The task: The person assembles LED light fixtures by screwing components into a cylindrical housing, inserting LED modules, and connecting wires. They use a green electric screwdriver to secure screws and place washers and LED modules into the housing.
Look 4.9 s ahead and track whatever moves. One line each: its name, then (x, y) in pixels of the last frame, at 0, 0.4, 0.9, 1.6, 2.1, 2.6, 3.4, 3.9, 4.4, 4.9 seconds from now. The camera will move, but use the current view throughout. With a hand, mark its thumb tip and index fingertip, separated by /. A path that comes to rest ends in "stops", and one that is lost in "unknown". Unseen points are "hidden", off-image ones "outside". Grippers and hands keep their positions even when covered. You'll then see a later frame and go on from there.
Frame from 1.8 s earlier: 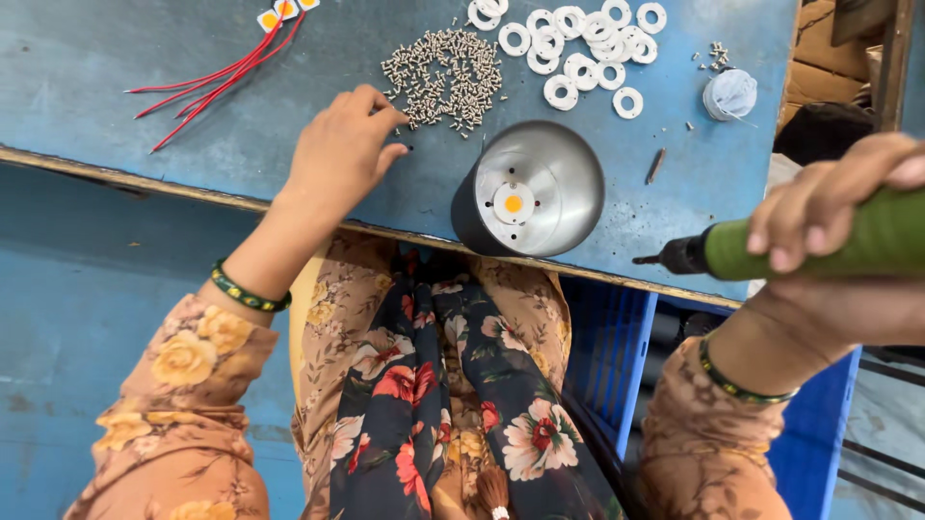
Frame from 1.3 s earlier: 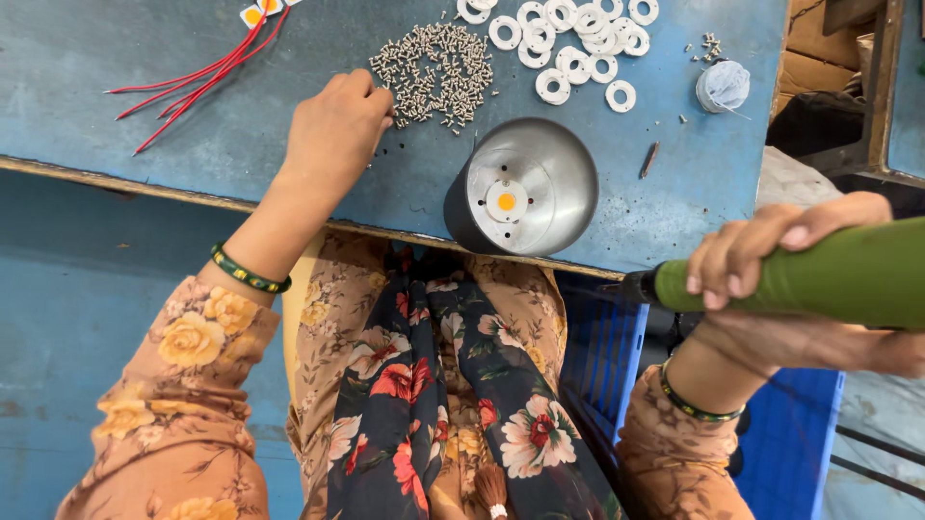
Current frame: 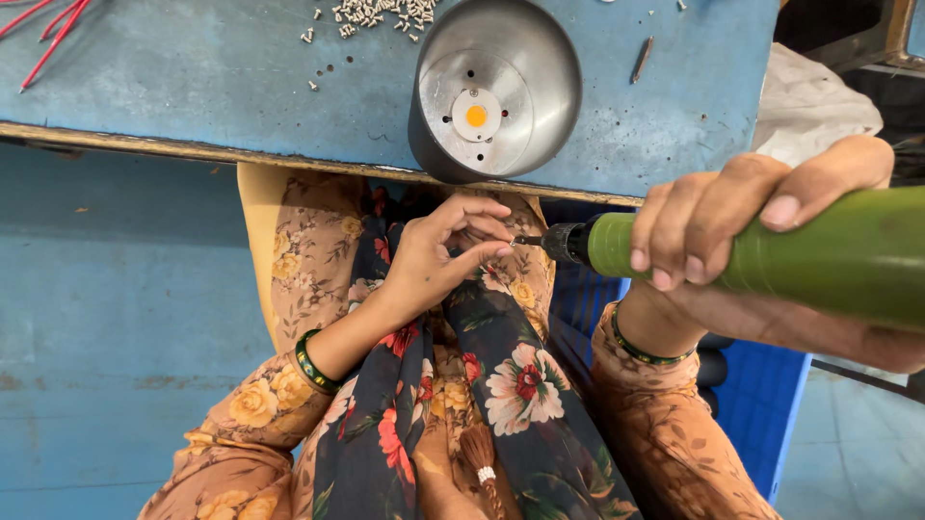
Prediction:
green electric screwdriver: (773, 253) (788, 245) (887, 265) (849, 100) (753, 116) outside outside (911, 120) (895, 91) (849, 31)
black cylindrical lamp housing: (494, 91) (494, 91) (494, 91) (494, 91) (494, 91) (494, 91) (494, 91) (494, 91) (494, 91) (603, 88)
left hand: (501, 245)/(500, 207) (507, 241)/(508, 205) (502, 236)/(505, 203) (441, 134)/(451, 87) (467, 111)/(477, 71) (549, 145)/(567, 121) (559, 150)/(566, 147) (561, 153)/(568, 151) (487, 184)/(475, 162) (504, 114)/(490, 128)
right hand: outside/(792, 218) outside/(801, 211) outside/(789, 225) outside outside outside outside outside outside outside

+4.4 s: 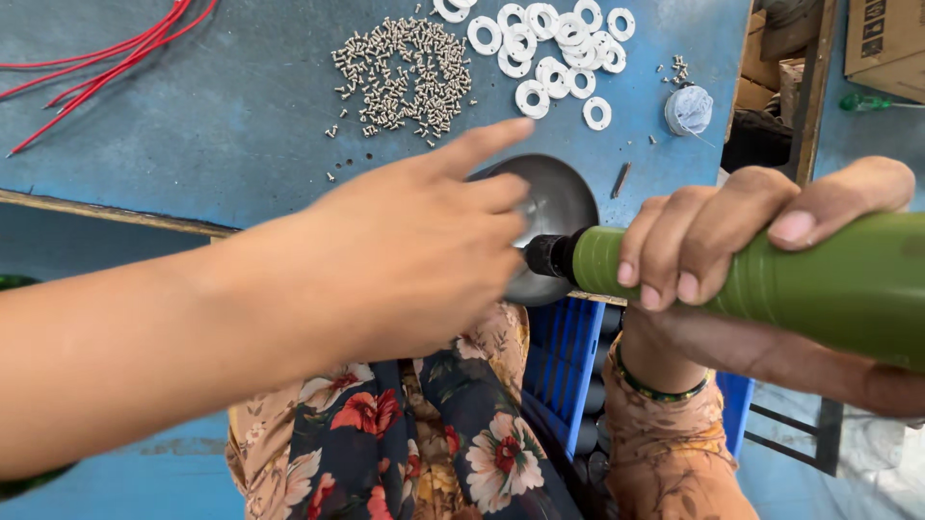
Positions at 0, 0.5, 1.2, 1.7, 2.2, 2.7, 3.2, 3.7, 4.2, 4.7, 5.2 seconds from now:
green electric screwdriver: (766, 274) (734, 246) (842, 267) (813, 237) (780, 208) (771, 206) (800, 170) (778, 164) (801, 291) (798, 298) (790, 289)
black cylindrical lamp housing: (538, 224) (554, 211) (524, 228) (550, 251) (547, 244) (547, 244) (549, 246) (543, 250) (539, 249) (548, 252) (548, 252)
left hand: (462, 295)/(451, 274) (477, 230)/(463, 239) (453, 274)/(459, 248) (496, 318)/(533, 241) (518, 317)/(538, 202) (523, 316)/(542, 198) (522, 320)/(543, 187) (520, 322)/(531, 160) (520, 325)/(519, 175) (540, 319)/(502, 197) (547, 323)/(506, 197)
right hand: outside/(794, 235) (836, 291)/(742, 202) outside/(898, 216) outside/(856, 174) outside/(792, 150) outside/(793, 137) (836, 154)/(750, 179) (756, 205)/(675, 184) (851, 297)/(828, 281) outside/(833, 252) outside/(826, 234)

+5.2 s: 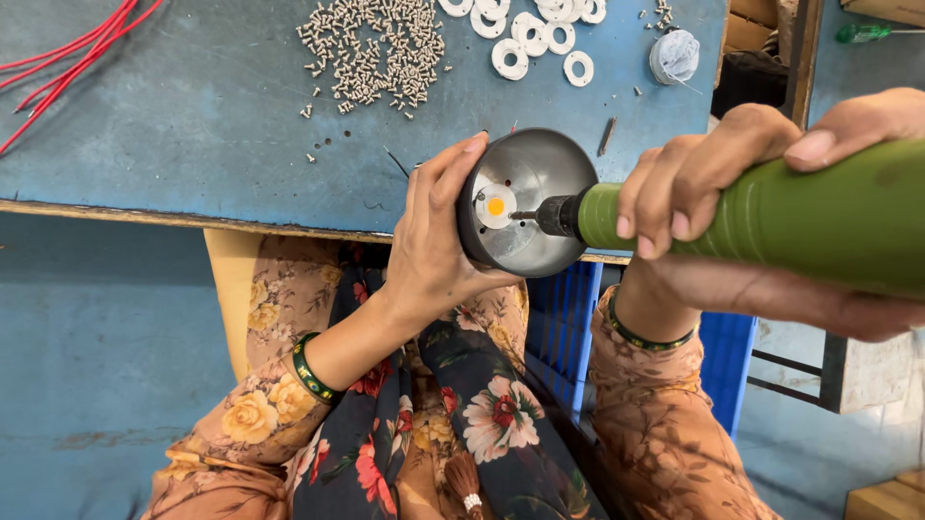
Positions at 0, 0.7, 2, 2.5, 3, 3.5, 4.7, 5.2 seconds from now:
green electric screwdriver: (766, 214) (779, 206) (750, 207) (779, 192) (804, 152) (762, 122) (685, 70) (685, 70)
black cylindrical lamp housing: (526, 202) (526, 204) (531, 203) (526, 201) (524, 213) (488, 197) (475, 198) (479, 200)
left hand: (532, 277)/(475, 146) (535, 271)/(474, 149) (536, 271)/(477, 149) (529, 271)/(472, 145) (505, 257)/(504, 234) (481, 204)/(482, 199) (466, 207)/(459, 204) (478, 215)/(461, 205)
right hand: outside/(799, 150) outside/(834, 160) (734, 223)/(871, 155) (909, 216)/outside (869, 173)/(906, 127) (725, 172)/(823, 152) (544, 187)/(568, 162) (554, 187)/(575, 163)

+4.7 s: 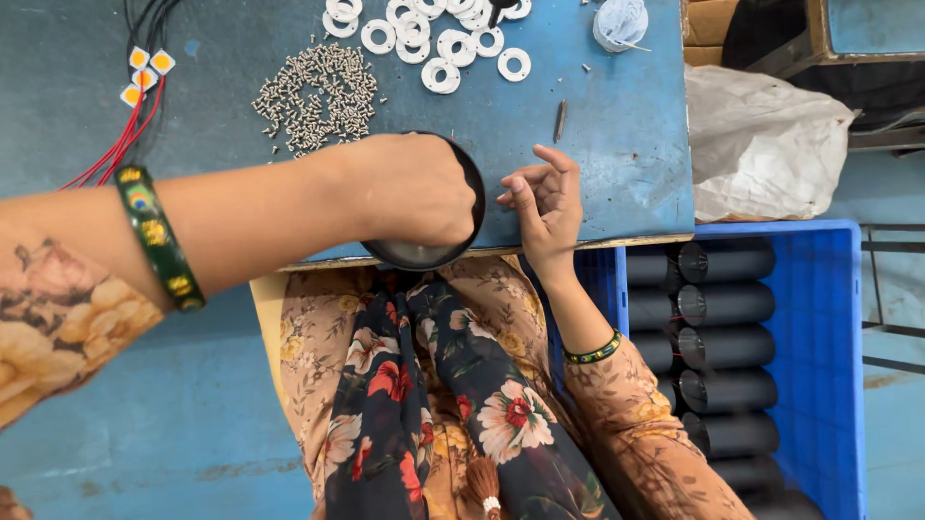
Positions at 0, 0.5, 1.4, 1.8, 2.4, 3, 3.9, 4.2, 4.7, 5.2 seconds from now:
green electric screwdriver: (500, 7) (500, 7) (500, 7) (500, 7) (500, 7) (500, 7) (500, 7) (500, 7) outside (610, 41)
black cylindrical lamp housing: (422, 205) (427, 206) (425, 200) (413, 210) (417, 205) (428, 203) (440, 178) (440, 178) (443, 170) (437, 166)
left hand: (420, 216)/(413, 214) (437, 222)/(418, 215) (425, 234)/(420, 225) (414, 226)/(414, 220) (424, 238)/(411, 225) (427, 207)/(423, 202) (457, 179)/(460, 165) (445, 268)/(417, 110) (477, 247)/(398, 170) (470, 249)/(393, 179)
right hand: (515, 180)/(538, 150) (524, 178)/(544, 149) (523, 179)/(542, 150) (520, 183)/(536, 157) (518, 181)/(531, 157) (516, 181)/(522, 168) (529, 171)/(534, 160) (550, 146)/(558, 131) outside (506, 97)/(511, 32)

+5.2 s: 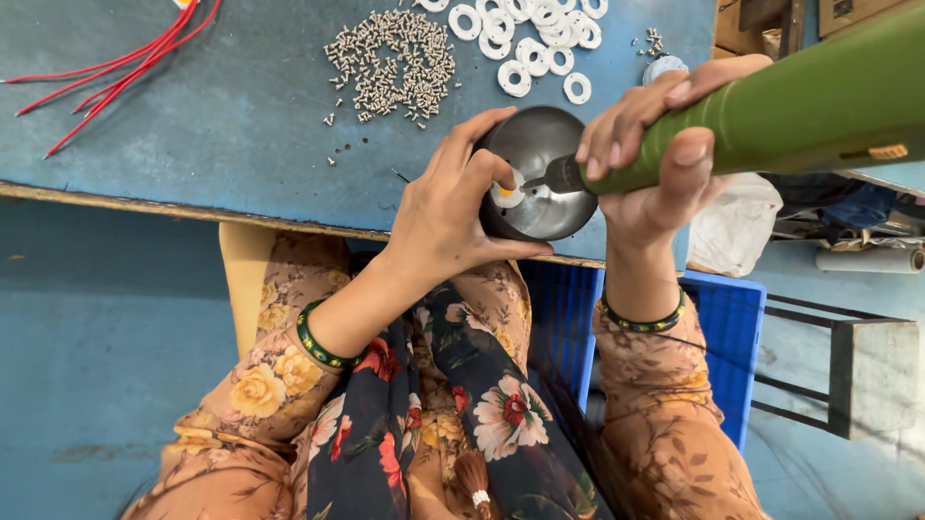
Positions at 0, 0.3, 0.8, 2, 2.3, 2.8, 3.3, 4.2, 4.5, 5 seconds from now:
green electric screwdriver: (759, 123) (750, 125) (742, 126) (738, 115) (733, 117) (732, 119) (729, 125) (718, 118) (714, 130) (714, 127)
right hand: (703, 146)/(690, 93) (720, 141)/(700, 99) (703, 153)/(687, 100) (643, 123)/(694, 88) (638, 124)/(697, 84) (645, 127)/(697, 86) (654, 131)/(704, 86) (627, 136)/(745, 88) (625, 147)/(747, 93) (628, 148)/(749, 89)

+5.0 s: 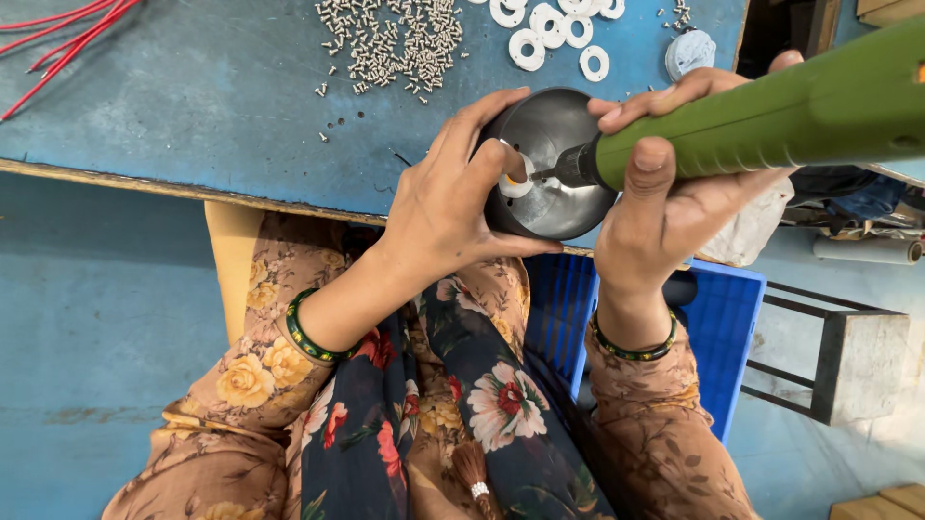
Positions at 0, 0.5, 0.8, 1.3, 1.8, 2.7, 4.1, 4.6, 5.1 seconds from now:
green electric screwdriver: (752, 127) (773, 134) (888, 102) (758, 96) stops
black cylindrical lamp housing: (548, 165) (545, 164) (542, 166) (457, 158) (533, 228) (595, 195) (537, 266) (493, 211) (495, 155)
left hand: (551, 247)/(511, 165) (544, 247)/(504, 170) (543, 244)/(503, 171) (467, 229)/(417, 123) (462, 183)/(546, 204) (488, 297)/(502, 290) (472, 162)/(492, 133) (498, 276)/(499, 140) (465, 231)/(429, 87)
right hand: (651, 145)/(791, 82) (734, 145)/(876, 74) outside (562, 215)/(630, 176) (479, 239)/(559, 203) (571, 231)/(659, 191) (544, 249)/(512, 223) (513, 218)/(449, 208) (579, 193)/(562, 185)

